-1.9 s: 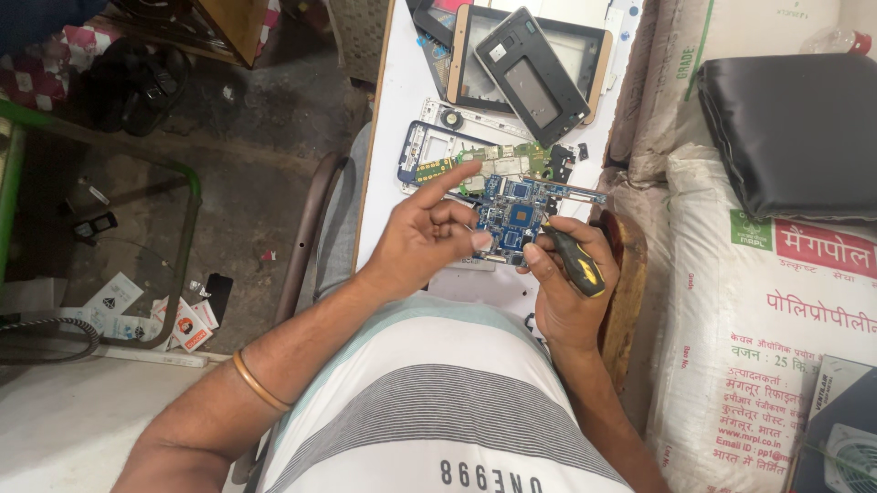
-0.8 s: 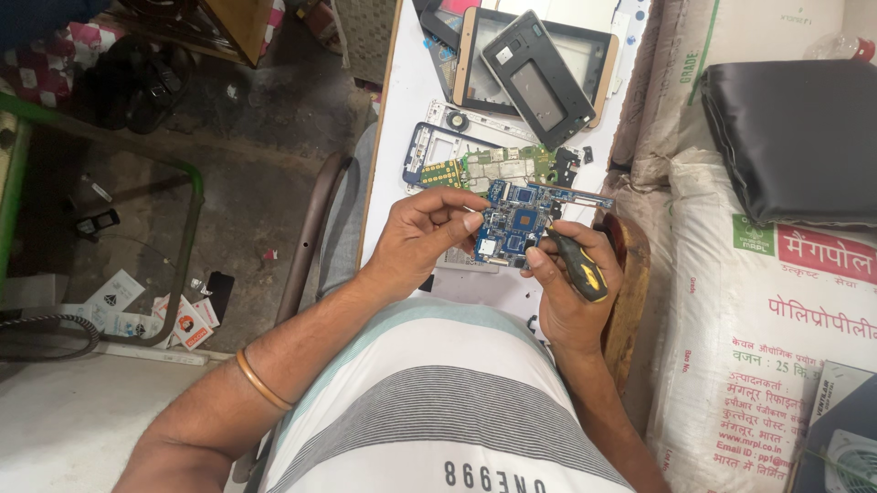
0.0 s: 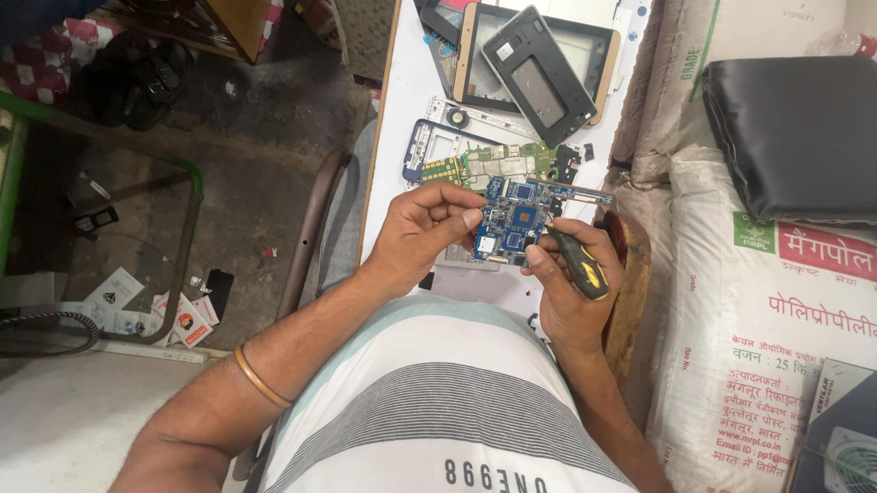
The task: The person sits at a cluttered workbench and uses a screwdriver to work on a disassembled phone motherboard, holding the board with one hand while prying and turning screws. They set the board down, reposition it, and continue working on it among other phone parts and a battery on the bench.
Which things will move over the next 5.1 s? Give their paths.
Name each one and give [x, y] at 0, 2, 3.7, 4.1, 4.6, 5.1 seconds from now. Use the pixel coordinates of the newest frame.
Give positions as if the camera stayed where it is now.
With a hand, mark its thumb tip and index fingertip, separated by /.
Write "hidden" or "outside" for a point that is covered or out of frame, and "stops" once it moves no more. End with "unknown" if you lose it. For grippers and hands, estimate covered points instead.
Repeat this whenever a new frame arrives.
blue circuit board: [522, 218] [524, 214] [510, 189] [509, 185] [497, 173] [512, 185]
black and yellow screwdriver: [571, 256] [572, 254] [560, 225] [565, 221] [573, 229] [549, 243]
right hand: [534, 253]/[558, 224] [535, 250]/[557, 223] [526, 225]/[541, 193] [529, 221]/[545, 188] [545, 227]/[559, 201] [526, 240]/[542, 211]

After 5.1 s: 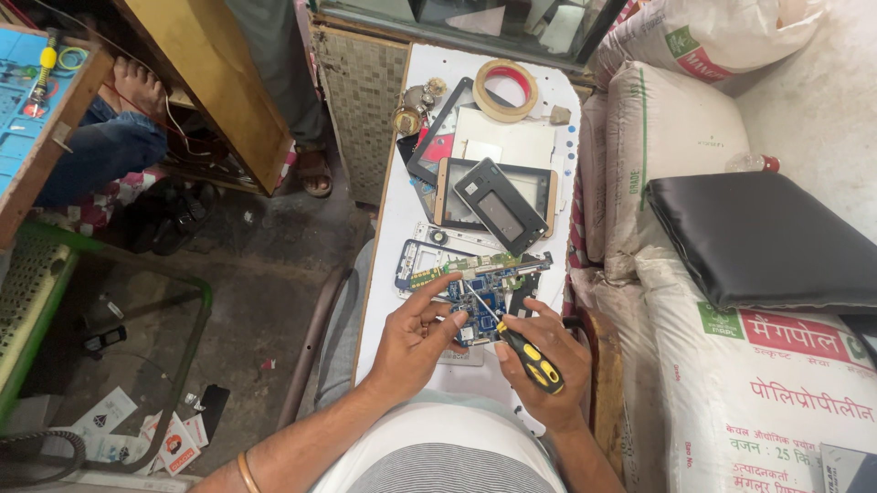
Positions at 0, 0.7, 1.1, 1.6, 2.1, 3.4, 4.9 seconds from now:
blue circuit board: [485, 299] [485, 300] [479, 291] [476, 291] [478, 295] [464, 271] [505, 301]
black and yellow screwdriver: [518, 346] [521, 350] [525, 353] [533, 360] [539, 354] [584, 318] [544, 324]
left hand: [460, 318]/[458, 273] [460, 318]/[457, 273] [452, 310]/[449, 267] [451, 309]/[449, 268] [453, 314]/[453, 272] [445, 291]/[437, 269] [478, 326]/[481, 288]
right hand: [500, 345]/[509, 319] [504, 349]/[514, 323] [511, 351]/[515, 327] [519, 352]/[517, 343] [526, 342]/[525, 339] [592, 326]/[588, 317] [528, 328]/[534, 306]

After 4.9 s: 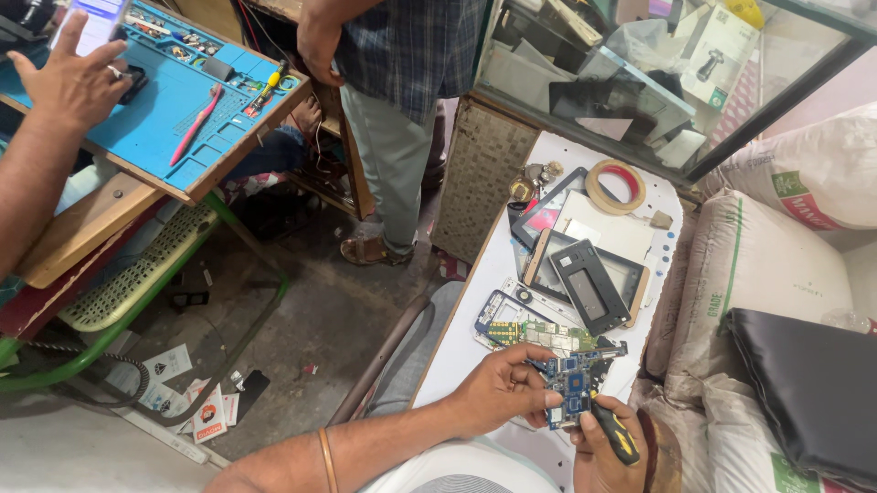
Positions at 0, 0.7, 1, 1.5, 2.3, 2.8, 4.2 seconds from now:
left hand: [551, 398]/[557, 362] [553, 414]/[550, 412] [555, 418]/[555, 418] [554, 420]/[558, 418] [554, 407]/[560, 409] stops

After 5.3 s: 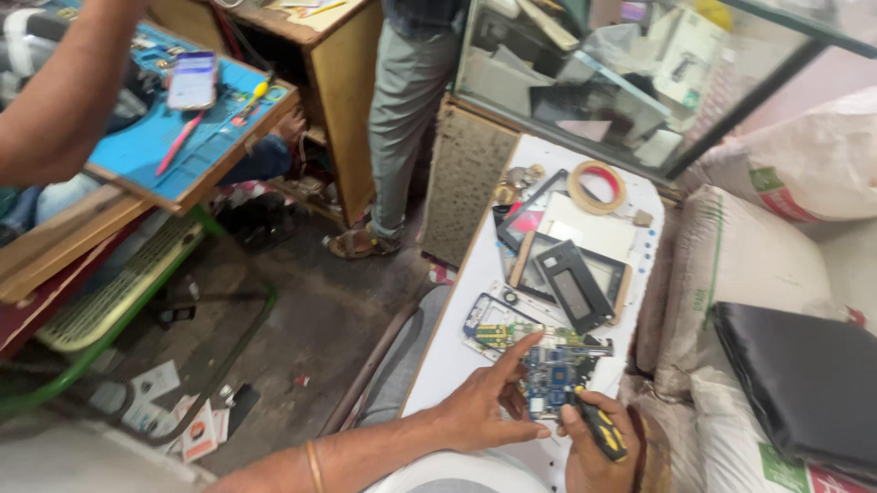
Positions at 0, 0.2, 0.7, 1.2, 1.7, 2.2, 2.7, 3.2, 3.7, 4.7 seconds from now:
blue circuit board: [556, 377] [549, 377] [538, 362] [540, 373] [544, 368] [535, 354] [533, 356] [533, 361] [540, 372] [541, 378]
black and yellow screwdriver: [592, 416] [584, 421] [592, 428] [578, 438] [577, 429] [592, 437] [594, 448] [614, 447] [619, 431] [594, 432]
left hand: [541, 435]/[534, 330] [540, 437]/[533, 331] [531, 413]/[522, 329] [529, 420]/[527, 335] [530, 417]/[534, 332] [528, 402]/[522, 320] [526, 404]/[518, 326] [527, 409]/[517, 328] [531, 421]/[525, 338] [532, 427]/[527, 343]
right hand: [569, 416]/[582, 397] [558, 418]/[573, 398] [573, 427]/[583, 403] [564, 456]/[570, 406] [563, 429]/[569, 399] [585, 436]/[580, 408] [584, 437]/[579, 424] [610, 435]/[606, 421] [600, 423]/[618, 407] [578, 427]/[593, 408]

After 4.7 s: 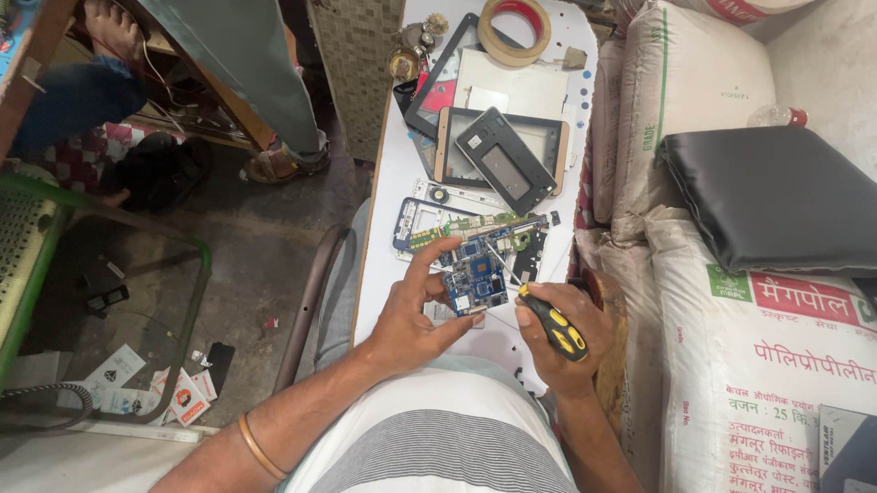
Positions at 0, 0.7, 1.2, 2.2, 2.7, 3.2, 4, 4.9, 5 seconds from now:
blue circuit board: [478, 270] [473, 268] [473, 260] [471, 254] [490, 270] [503, 267] [507, 264] [506, 260] [503, 258]
black and yellow screwdriver: [540, 310] [531, 318] [517, 326] [578, 299] [545, 314] [550, 315] stops
left hand: [478, 321]/[456, 237] [476, 316]/[454, 234] [476, 315]/[451, 228] [476, 313]/[447, 220] [479, 334]/[462, 226] [473, 320]/[460, 233] [474, 313]/[474, 257] [468, 283]/[475, 266] [469, 283]/[480, 263]
right hand: [524, 308]/[536, 286] [518, 315]/[527, 297] [502, 324]/[511, 304] [559, 304]/[581, 275] [510, 317]/[526, 291] [512, 315]/[531, 294] [517, 312]/[538, 293] [513, 308]/[537, 290] [511, 308]/[535, 287]

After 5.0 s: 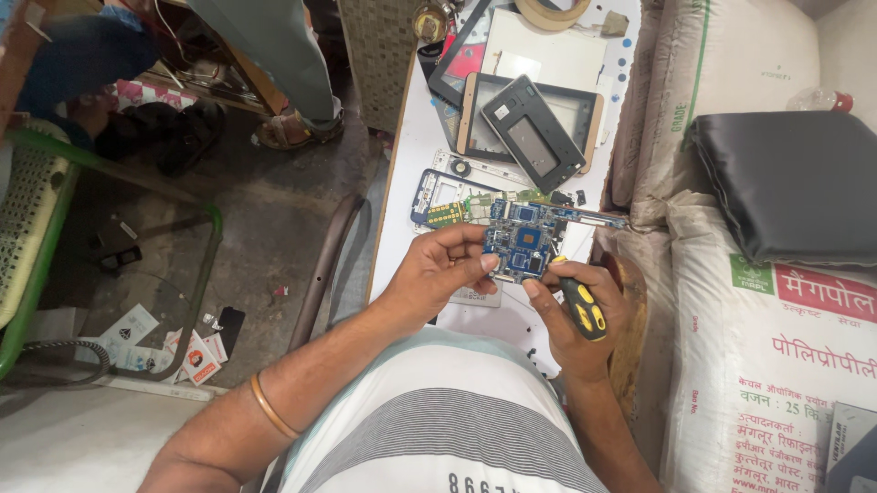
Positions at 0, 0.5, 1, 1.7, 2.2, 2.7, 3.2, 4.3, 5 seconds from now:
blue circuit board: [526, 237] [516, 225] [519, 230] [517, 229] [511, 225] [509, 223] [511, 224] [518, 231] [511, 225]
black and yellow screwdriver: [573, 292] [579, 309] [554, 305] [546, 308] [540, 313] [544, 314] [560, 309] [583, 291] [593, 291]
left hand: [490, 261]/[501, 241] [488, 261]/[487, 219] [492, 272]/[489, 225] [490, 272]/[487, 225] [486, 268]/[484, 221] [484, 266]/[481, 220] [486, 267]/[486, 224] [493, 272]/[493, 229] [485, 263]/[484, 221]
right hand: [530, 288]/[557, 268] [558, 309]/[572, 275] [535, 299]/[548, 275] [527, 301]/[539, 277] [522, 308]/[531, 284] [525, 309]/[531, 285] [544, 303]/[551, 283] [565, 284]/[573, 262] [577, 283]/[585, 263]

